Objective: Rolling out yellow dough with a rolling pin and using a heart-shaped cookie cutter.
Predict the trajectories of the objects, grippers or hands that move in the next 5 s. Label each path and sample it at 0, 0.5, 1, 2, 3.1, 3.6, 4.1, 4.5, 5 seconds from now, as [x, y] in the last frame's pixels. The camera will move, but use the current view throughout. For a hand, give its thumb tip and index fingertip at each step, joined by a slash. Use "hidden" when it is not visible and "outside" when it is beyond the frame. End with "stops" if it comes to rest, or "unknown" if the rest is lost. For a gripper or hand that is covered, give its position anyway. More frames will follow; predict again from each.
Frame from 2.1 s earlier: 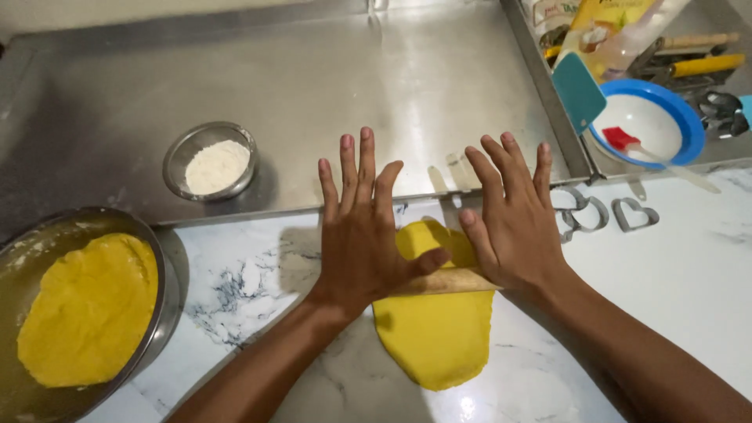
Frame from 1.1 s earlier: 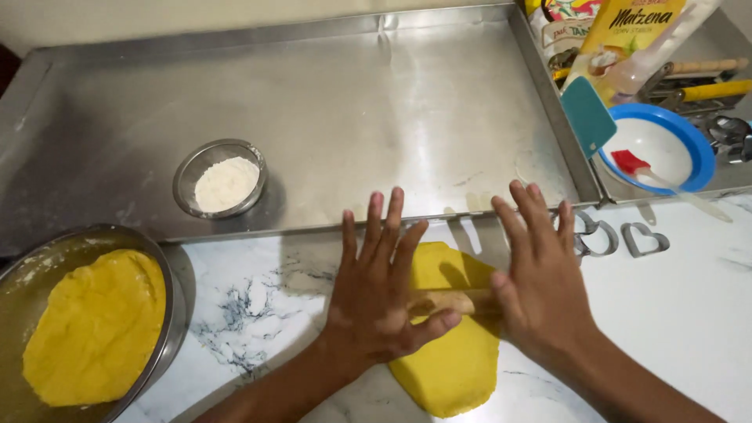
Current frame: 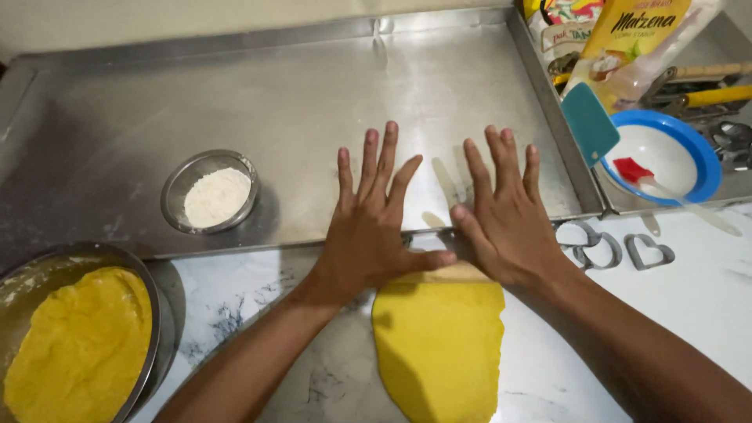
wooden rolling pin: [444, 271] [448, 269] [440, 279] [427, 305] [453, 357] [444, 358] [444, 371] [437, 346] [449, 370]
left hand: [455, 267]/[416, 160] [444, 267]/[410, 182] [450, 303]/[410, 198] [406, 249]/[365, 191] [393, 341]/[383, 278] [405, 383]/[384, 364] [392, 379]/[374, 358] [417, 335]/[384, 259] [430, 402]/[399, 312]
right hand: [453, 210]/[471, 147] [477, 223]/[484, 165] [464, 255]/[479, 191] [449, 276]/[448, 220] [475, 385]/[473, 315] [508, 380]/[508, 343] [497, 385]/[502, 356] [477, 339]/[490, 270] [492, 386]/[498, 311]

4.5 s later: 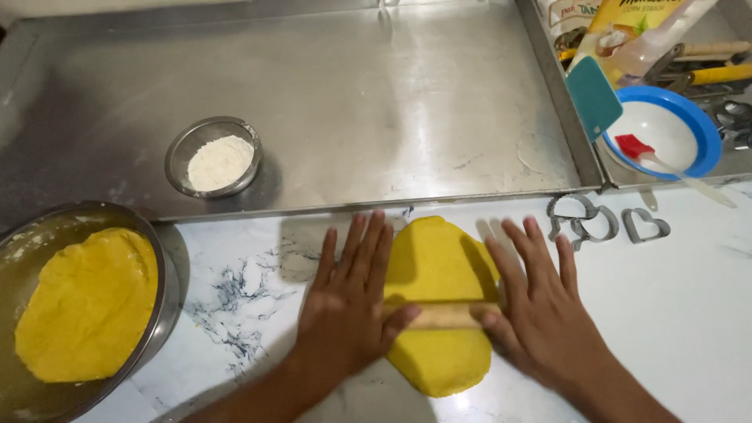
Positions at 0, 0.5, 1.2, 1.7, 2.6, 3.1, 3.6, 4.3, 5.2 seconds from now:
wooden rolling pin: [437, 316] [448, 340] [441, 312] [439, 251] [441, 247] [439, 247] [431, 231] [431, 215] [432, 215]
left hand: [418, 304]/[387, 228] [429, 367]/[401, 281] [446, 330]/[400, 228] [450, 188]/[380, 96] [361, 152]/[418, 175] [392, 258]/[393, 241] [403, 250]/[396, 228] [402, 235]/[397, 217] [440, 421]/[429, 374]
right hand: [478, 309]/[493, 242] [490, 355]/[500, 283] [474, 318]/[485, 244] [475, 177]/[503, 111] [660, 120]/[519, 114] [518, 203]/[523, 206] [480, 236]/[477, 220] [624, 200]/[618, 179] [633, 254]/[657, 242]

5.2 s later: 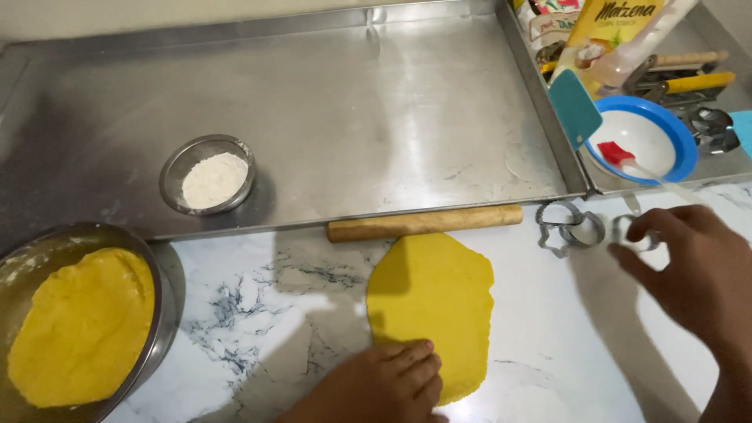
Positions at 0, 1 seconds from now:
heart-shaped metal cookie cutter: [635, 233] [430, 292]
left hand: outside/[427, 379] [431, 316]/[420, 279]
right hand: [619, 254]/[641, 241] [447, 315]/[442, 284]

